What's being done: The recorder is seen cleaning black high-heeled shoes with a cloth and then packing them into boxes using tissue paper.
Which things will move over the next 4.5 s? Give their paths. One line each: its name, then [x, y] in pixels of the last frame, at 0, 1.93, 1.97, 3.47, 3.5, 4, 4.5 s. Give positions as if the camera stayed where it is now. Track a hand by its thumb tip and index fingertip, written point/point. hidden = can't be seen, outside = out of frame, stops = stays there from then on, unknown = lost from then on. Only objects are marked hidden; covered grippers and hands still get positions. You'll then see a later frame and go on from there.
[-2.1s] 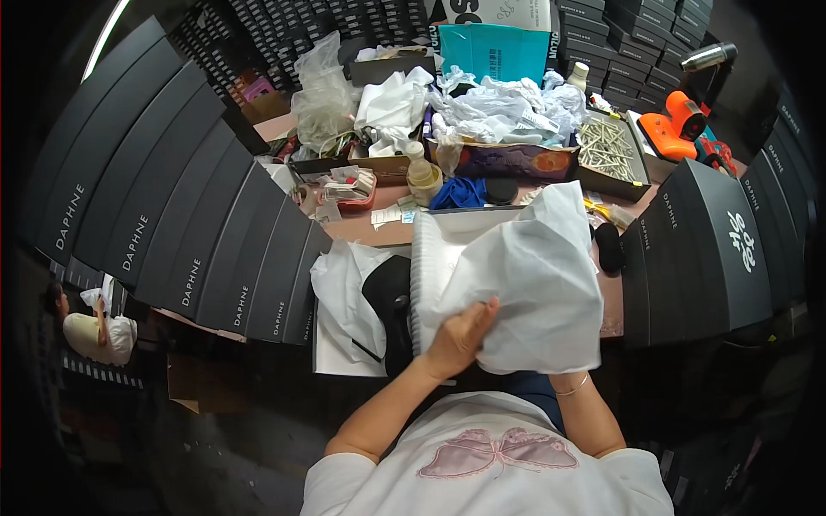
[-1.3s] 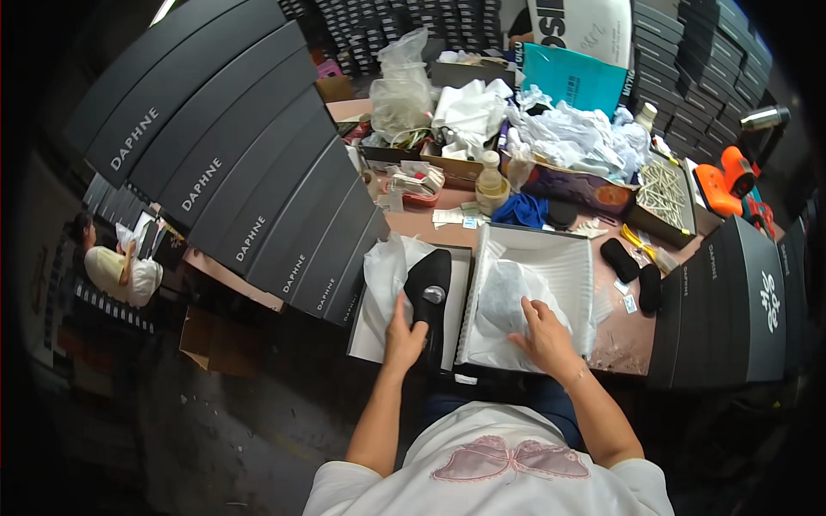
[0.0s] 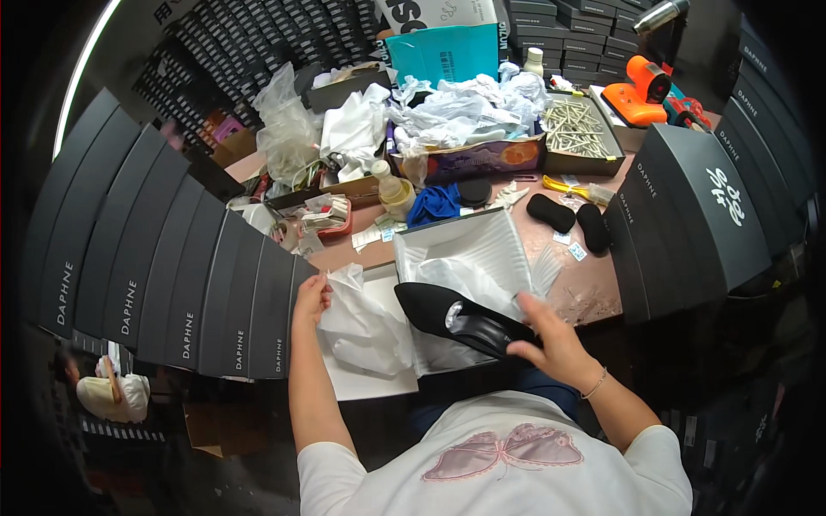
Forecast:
black high-heeled shoe: [462, 320] [400, 325] [405, 325] hidden hidden hidden hidden
white shoe dust bag: [361, 322] [323, 336] [328, 339] [404, 279] [391, 278] [506, 318] [587, 288]
left hand: [323, 272]/[328, 277] [292, 382]/[292, 341] [294, 370]/[294, 325] [397, 341]/[374, 313] [384, 342]/[362, 316] [447, 280]/[429, 259] [527, 372]/[523, 333]
right hand: [509, 359]/[522, 297] [435, 297]/[413, 314] [443, 295]/[419, 314] [438, 381]/[425, 346] [441, 391]/[426, 357] [540, 325]/[506, 321] [607, 300]/[595, 267]

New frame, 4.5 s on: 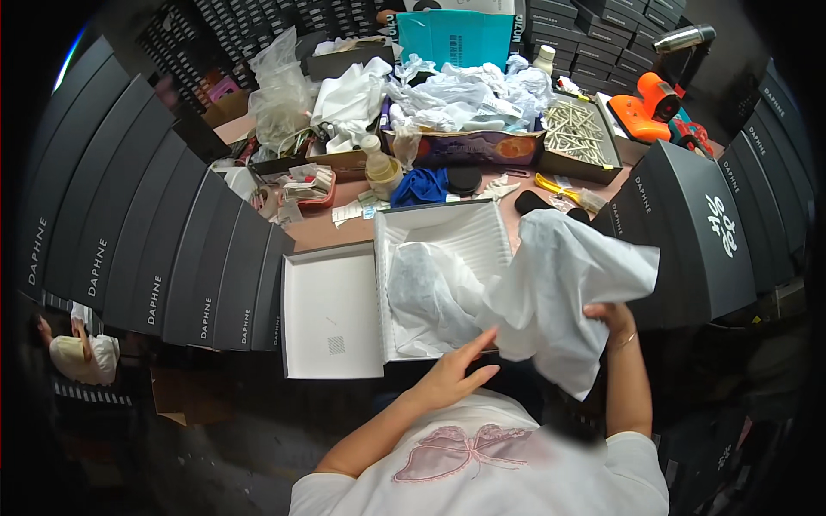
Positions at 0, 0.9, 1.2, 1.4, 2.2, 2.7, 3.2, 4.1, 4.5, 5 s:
white shoe dust bag: [426, 290] [423, 284] [438, 281] [466, 278] hidden hidden hidden hidden hidden hidden
white shoe dust bag: [565, 292] [546, 265] [546, 265] [546, 265] [527, 255] [558, 245] [531, 259] [443, 276] stops
white ribbed foam sheet: [467, 243] [461, 243] [406, 290] [408, 285] [431, 280] [439, 290] [395, 286] [512, 285] [519, 279] [565, 265]
left hand: [495, 371]/[495, 329] [391, 346]/[392, 345] [438, 352]/[431, 346] [422, 360]/[421, 352] [470, 330]/[442, 294] [457, 287]/[444, 275] [469, 269]/[460, 238] [448, 335]/[432, 294] [455, 266]/[451, 265] [419, 272]/[421, 266]
right hand: [585, 306]/[575, 271] [443, 322]/[444, 273] [461, 311]/[464, 266] [454, 317]/[453, 272] [540, 300]/[554, 251] [573, 296]/[591, 238] [590, 308]/[548, 275] [517, 301]/[524, 279] [505, 303]/[513, 305] [598, 311]/[612, 281]

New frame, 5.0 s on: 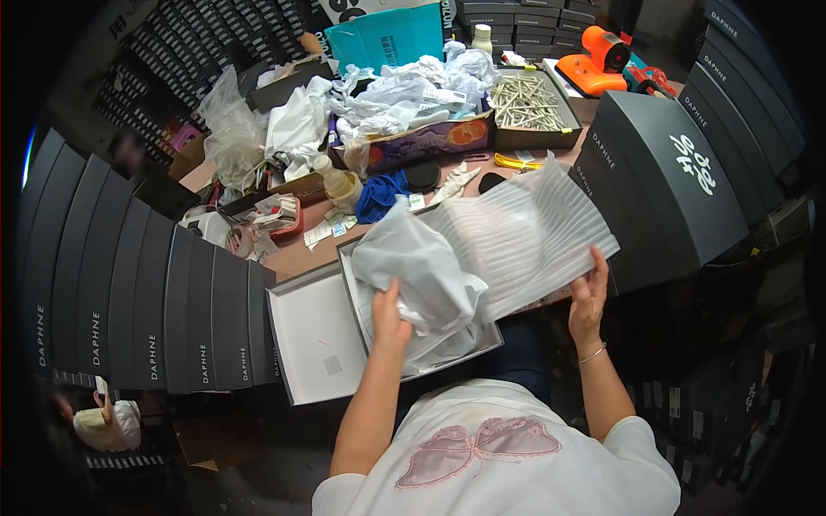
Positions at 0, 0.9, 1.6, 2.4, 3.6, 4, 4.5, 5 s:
white ribbed foam sheet: [529, 243] [508, 254] [413, 295] hidden hidden hidden hidden hidden
dark gray shoebox lid: [316, 335] [316, 335] [313, 336] [411, 290] [724, 121] stops
dark gray shoebox base: hidden hidden hidden hidden hidden hidden [41, 285] [427, 369]
left hand: [395, 278]/[397, 271] [390, 315]/[381, 304] [369, 355]/[357, 324] [359, 331]/[349, 318] [527, 323]/[543, 296] [394, 322]/[396, 286] [319, 343]/[307, 296] [339, 302]/[353, 295]
right hand: [579, 280]/[589, 247] [518, 276]/[507, 261] [411, 333]/[391, 284] [452, 271]/[468, 268] [783, 181]/[782, 170] unknown

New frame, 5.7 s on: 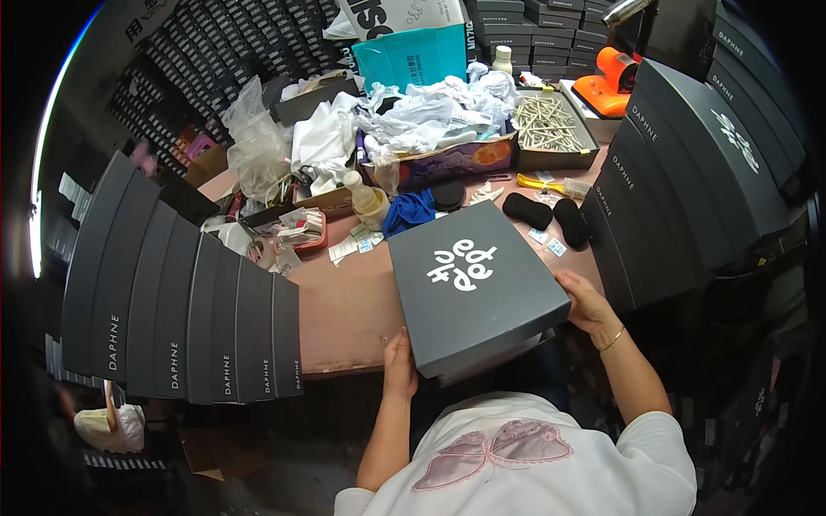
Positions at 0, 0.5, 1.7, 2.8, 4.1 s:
dark gray shoebox base: [493, 357] [478, 296] stops
dark gray shoebox lid: [475, 284] [396, 279] [347, 368] stops
white ribbed foam sheet: hidden [477, 288] [370, 328] [399, 281] [399, 281]
white shoe dust bag: hidden hidden [462, 302] [452, 319] [478, 314]
left hand: [403, 330]/[410, 319] [448, 403]/[403, 309] [473, 323]/[447, 285] [467, 305]/[450, 281] [410, 357]/[377, 327]
right hand: [557, 275]/[546, 273] [424, 381]/[412, 354] [480, 215]/[486, 209] [532, 312]/[526, 324] [482, 301]/[474, 296]

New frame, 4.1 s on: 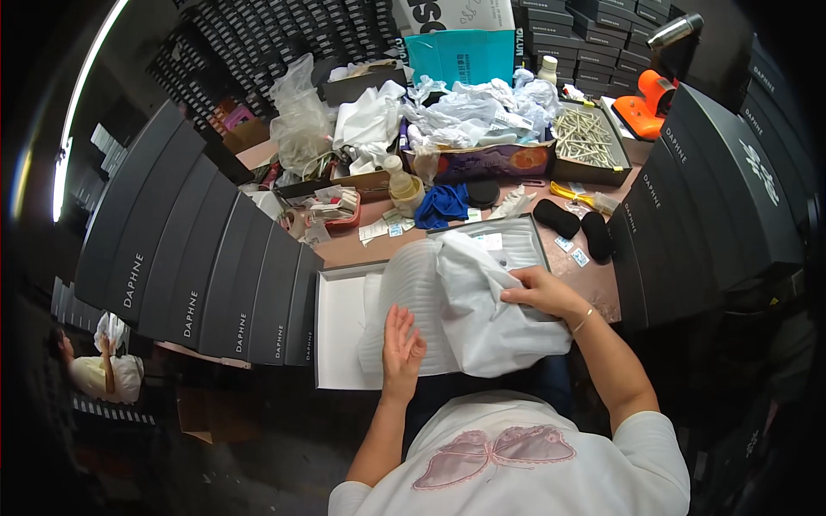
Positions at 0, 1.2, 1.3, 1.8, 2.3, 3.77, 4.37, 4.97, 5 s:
white shoe dust bag: [497, 310] [362, 267] [318, 258] [343, 296] stops
black high-heeled shoe: hidden [529, 278] [518, 256] [429, 298] [444, 319] [418, 341] [443, 342] [427, 337] [427, 337]
thin shoe support stick: hidden [525, 275] [537, 259] [444, 301] hidden hidden hidden hidden hidden
crumpled white paper stuffing: hidden hidden [494, 242] [401, 277] hidden [484, 273] [464, 294] stops
left hand: [426, 339]/[397, 308] [231, 301]/[242, 276] [241, 328]/[245, 304] [383, 303]/[430, 284] [480, 356]/[457, 320] [379, 335]/[430, 324] [420, 339]/[432, 325] [406, 347]/[426, 326] [406, 347]/[426, 326]
right hand: [503, 297]/[496, 291] [577, 267]/[562, 253] [584, 268]/[577, 251] [488, 355]/[489, 308] [457, 349]/[454, 331] [491, 310]/[494, 300] [466, 331]/[466, 324] [434, 325]/[438, 314] [434, 325]/[438, 314]

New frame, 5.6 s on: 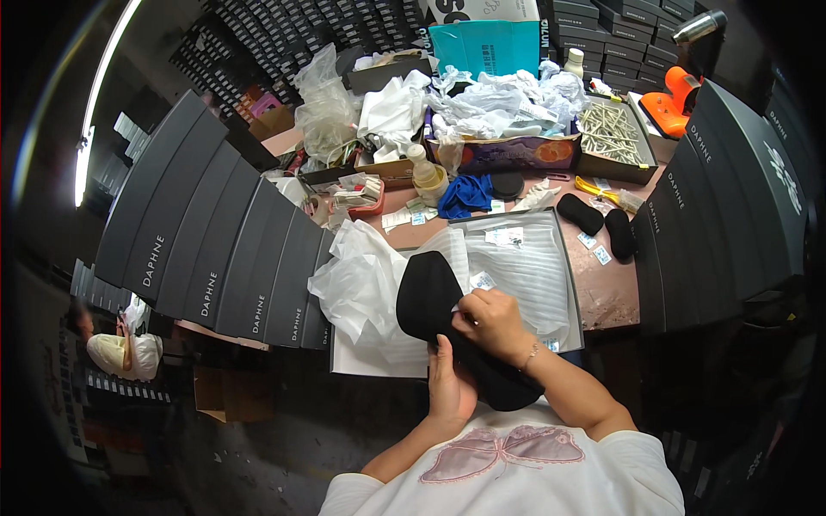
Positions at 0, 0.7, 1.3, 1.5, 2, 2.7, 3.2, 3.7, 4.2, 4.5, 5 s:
black high-heeled shoe: [452, 330] [445, 353] [417, 327] [433, 321] [462, 355] [458, 366] [430, 378] [420, 361] [436, 354] [439, 341] [430, 357]
small white toe insert: hidden hidden [516, 272] [504, 241] [504, 241] [504, 241] [504, 241] [504, 241] [496, 241] [505, 233] hidden
left hand: [437, 336]/[454, 319] [412, 343]/[452, 333] [386, 330]/[424, 317] [419, 344]/[433, 317] [457, 394]/[421, 319] [426, 327]/[435, 318] [381, 329]/[396, 326] [369, 354]/[419, 338] [382, 336]/[456, 329] [393, 321]/[453, 319] [393, 354]/[434, 340]
right hand: [457, 316]/[466, 312] [442, 337]/[448, 332] [516, 316]/[518, 276] [479, 314]/[459, 285] [491, 362]/[457, 310] [475, 416]/[467, 373] [410, 382]/[439, 384] [427, 415]/[420, 368] [508, 255]/[504, 236] [519, 248]/[517, 240] [427, 348]/[428, 341]

